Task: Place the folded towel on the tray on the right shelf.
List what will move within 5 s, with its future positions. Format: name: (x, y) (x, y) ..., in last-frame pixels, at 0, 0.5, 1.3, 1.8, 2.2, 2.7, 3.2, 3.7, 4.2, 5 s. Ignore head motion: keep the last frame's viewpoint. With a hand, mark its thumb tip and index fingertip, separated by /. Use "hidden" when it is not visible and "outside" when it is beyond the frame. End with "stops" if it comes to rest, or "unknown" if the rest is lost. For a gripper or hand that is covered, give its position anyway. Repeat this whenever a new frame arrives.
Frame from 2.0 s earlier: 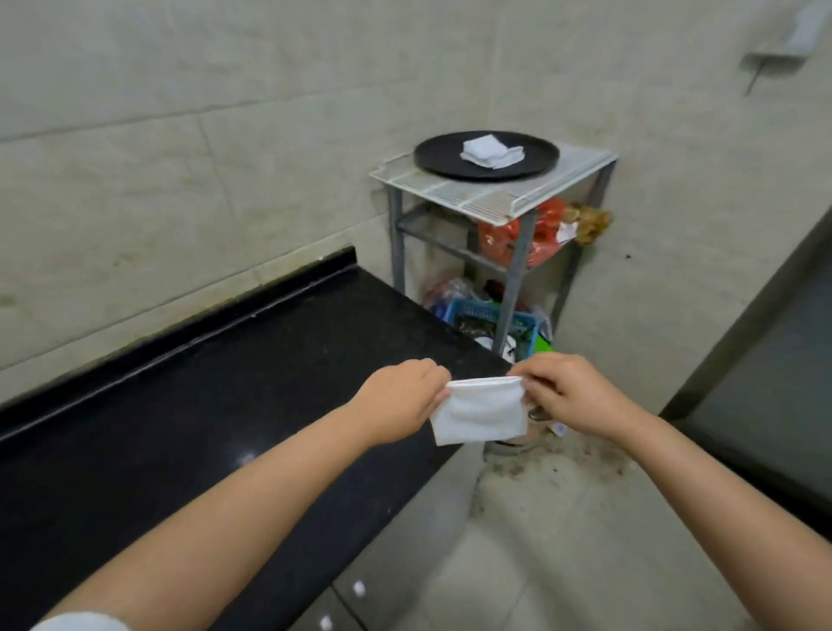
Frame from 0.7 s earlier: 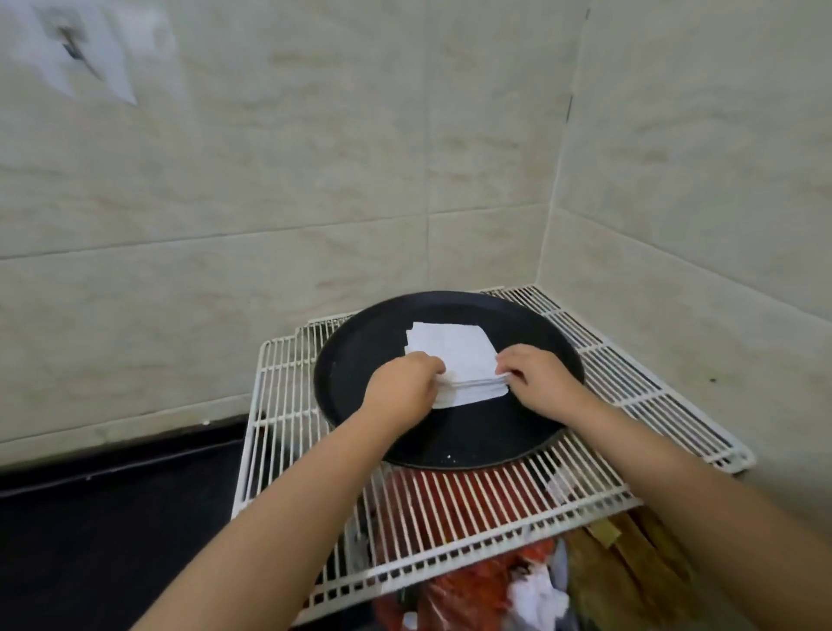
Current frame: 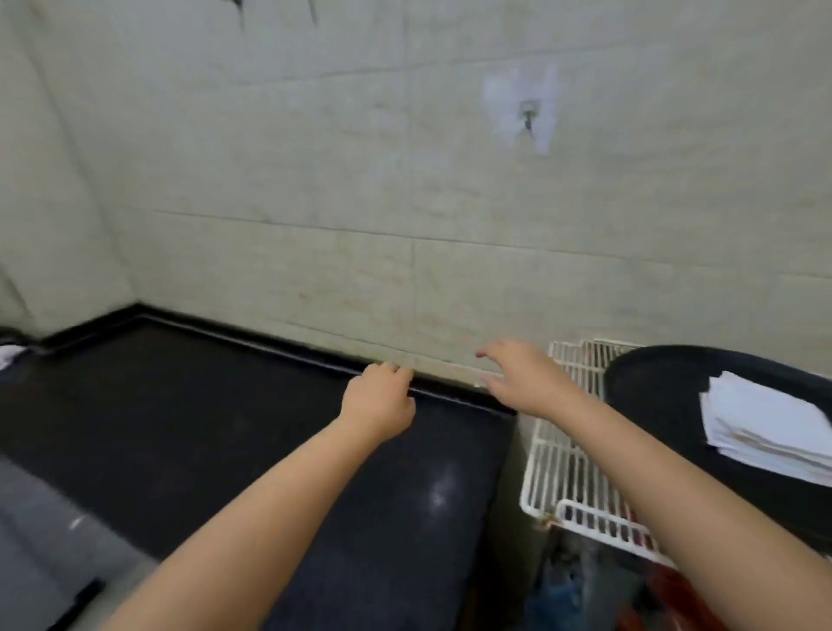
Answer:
white towel: hidden outside outside outside outside outside outside (112, 360) (87, 446) (108, 451)
left hand: (411, 391)/(406, 373) outside outside outside outside outside outside (78, 371)/(87, 375) (94, 415)/(102, 422) (125, 416)/(141, 417)
right hand: (482, 371)/(473, 348) outside outside outside outside outside (12, 370)/(12, 371) (117, 389)/(122, 393) (121, 458)/(113, 456) (149, 459)/(129, 457)

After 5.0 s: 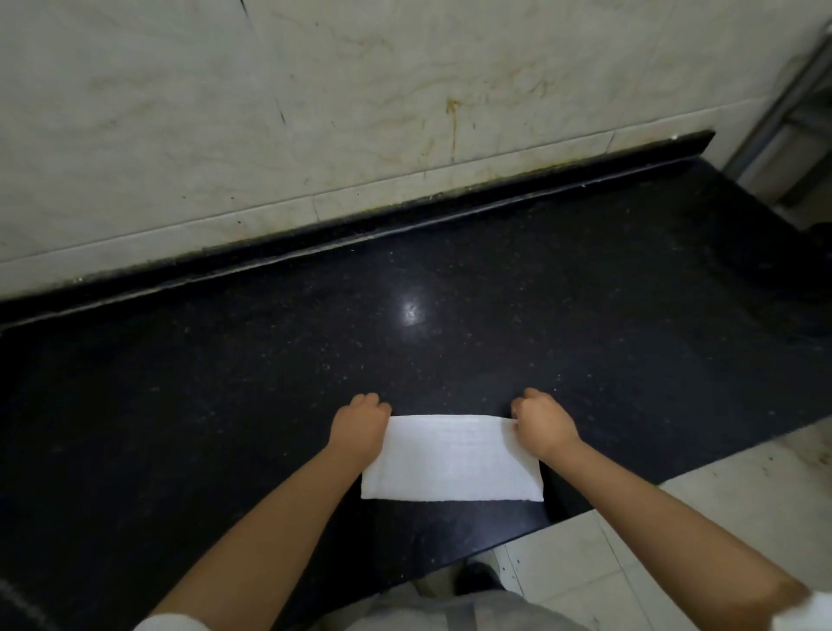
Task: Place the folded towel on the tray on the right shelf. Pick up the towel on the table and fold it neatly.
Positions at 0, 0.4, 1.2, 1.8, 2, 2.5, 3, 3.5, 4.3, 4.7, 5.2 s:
white towel: (451, 458) (442, 387) (442, 435) (399, 425) (398, 437) (390, 447) (393, 439) (793, 480) outside outside outside
left hand: (373, 419)/(382, 405) (363, 372)/(366, 368) (392, 454)/(372, 413) (350, 446)/(327, 414) (310, 467)/(285, 443) (356, 505)/(357, 491) (394, 525)/(377, 512) (738, 435)/(720, 418) outside outside outside
right hand: (528, 415)/(525, 432) (523, 364)/(509, 360) (525, 447)/(530, 449) (393, 449)/(389, 445) (381, 474)/(372, 461) (437, 520)/(419, 504) (438, 452)/(432, 452) outside/(814, 447) outside outside outside

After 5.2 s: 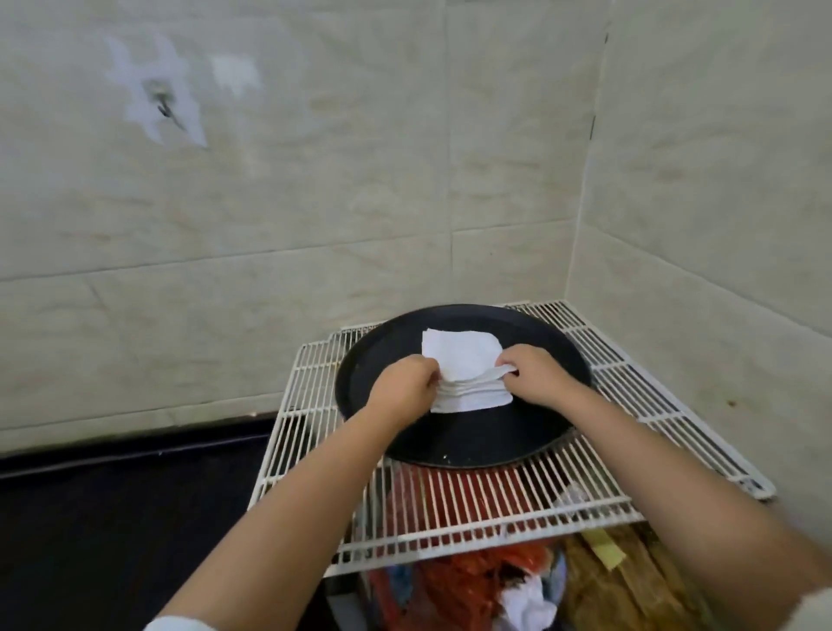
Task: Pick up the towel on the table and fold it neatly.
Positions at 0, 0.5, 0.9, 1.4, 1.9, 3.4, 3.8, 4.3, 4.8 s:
left hand: (430, 377)/(433, 378) (284, 397)/(280, 382) outside unknown
right hand: (510, 377)/(501, 385) (360, 389)/(354, 365) outside unknown

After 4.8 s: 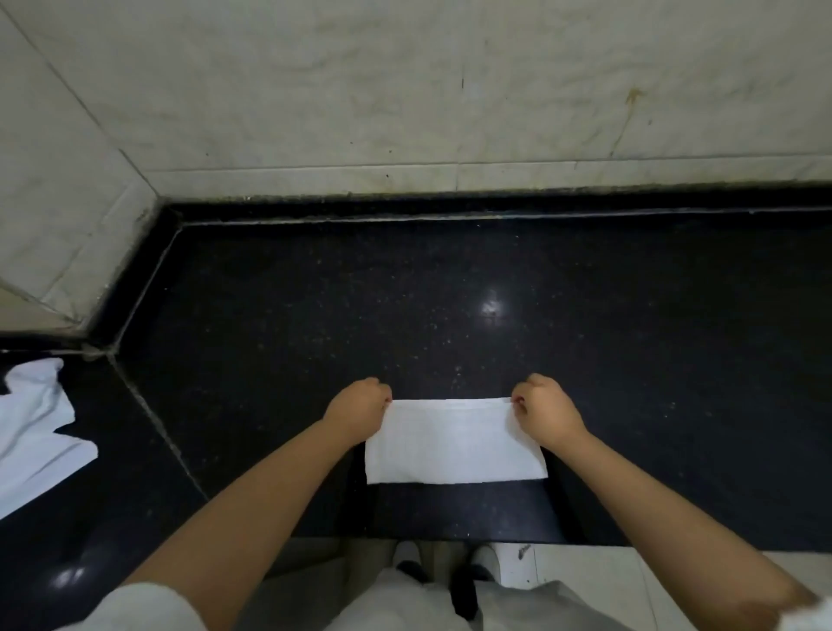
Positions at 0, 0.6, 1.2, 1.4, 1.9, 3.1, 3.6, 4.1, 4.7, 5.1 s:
white towel: (452, 441) (457, 452) (449, 415) (451, 416) (447, 413) (401, 411) (510, 446) outside hidden outside
left hand: (386, 396)/(388, 400) (385, 416)/(396, 406) (383, 448)/(378, 438) (382, 454)/(375, 452) (398, 422)/(389, 381) (380, 485)/(376, 470) (463, 450)/(451, 459) outside outside outside
right hand: (525, 399)/(516, 401) (528, 406)/(515, 412) (547, 492)/(533, 470) (532, 448)/(542, 432) (514, 426)/(515, 432) (448, 476)/(434, 468) (550, 452)/(533, 441) outside unknown

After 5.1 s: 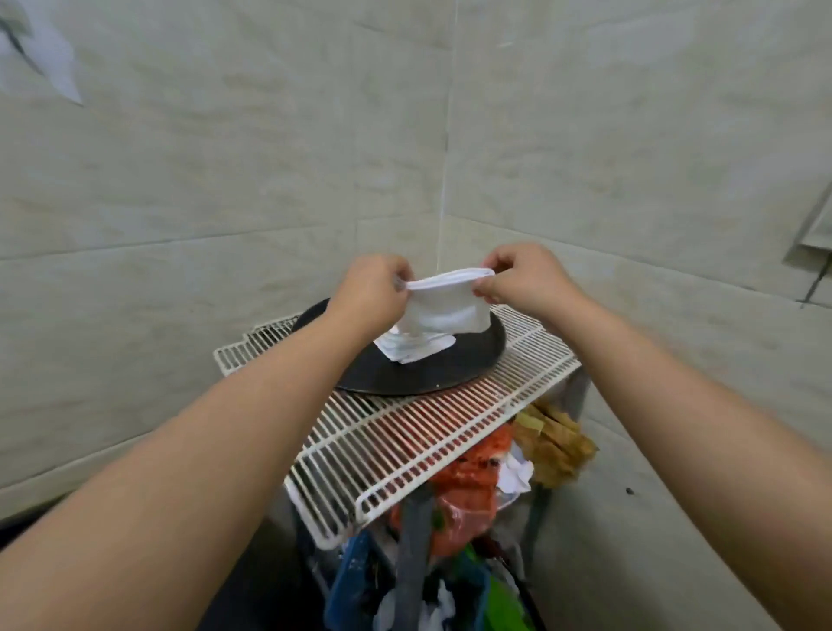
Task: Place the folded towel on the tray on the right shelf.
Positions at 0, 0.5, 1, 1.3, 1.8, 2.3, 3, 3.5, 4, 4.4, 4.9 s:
white towel: (445, 302) (420, 292) (436, 294) (443, 291) hidden hidden hidden hidden hidden hidden hidden
left hand: (396, 280)/(406, 279) (400, 314)/(397, 306) (413, 329)/(400, 313) (311, 370)/(287, 356) unknown
right hand: (478, 285)/(476, 284) (440, 305)/(430, 307) (448, 320)/(440, 320) (389, 316)/(377, 312) unknown

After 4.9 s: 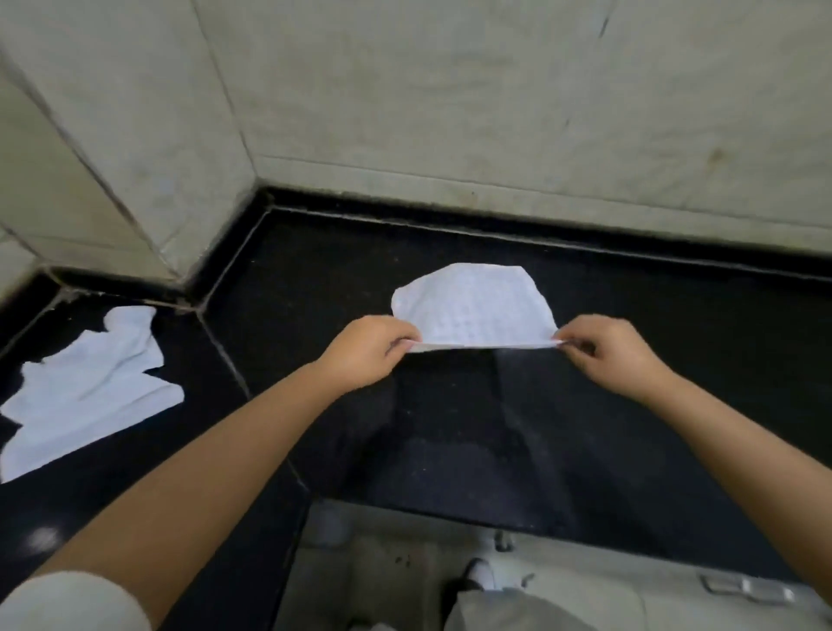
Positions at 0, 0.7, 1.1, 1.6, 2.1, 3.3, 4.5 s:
white towel: (474, 308) (495, 430) (496, 432) (496, 436) (490, 437) (509, 425) (466, 420)
left hand: (411, 338)/(420, 332) (439, 378)/(440, 381) (441, 382)/(437, 383) (445, 386)/(440, 388) (439, 384)/(438, 386) (463, 418)/(449, 380) (388, 445)/(377, 417)
right hand: (567, 352)/(555, 349) (571, 394)/(562, 399) (563, 393)/(559, 402) (567, 395)/(562, 397) (566, 405)/(555, 401) (579, 441)/(596, 450) (445, 451)/(437, 452)

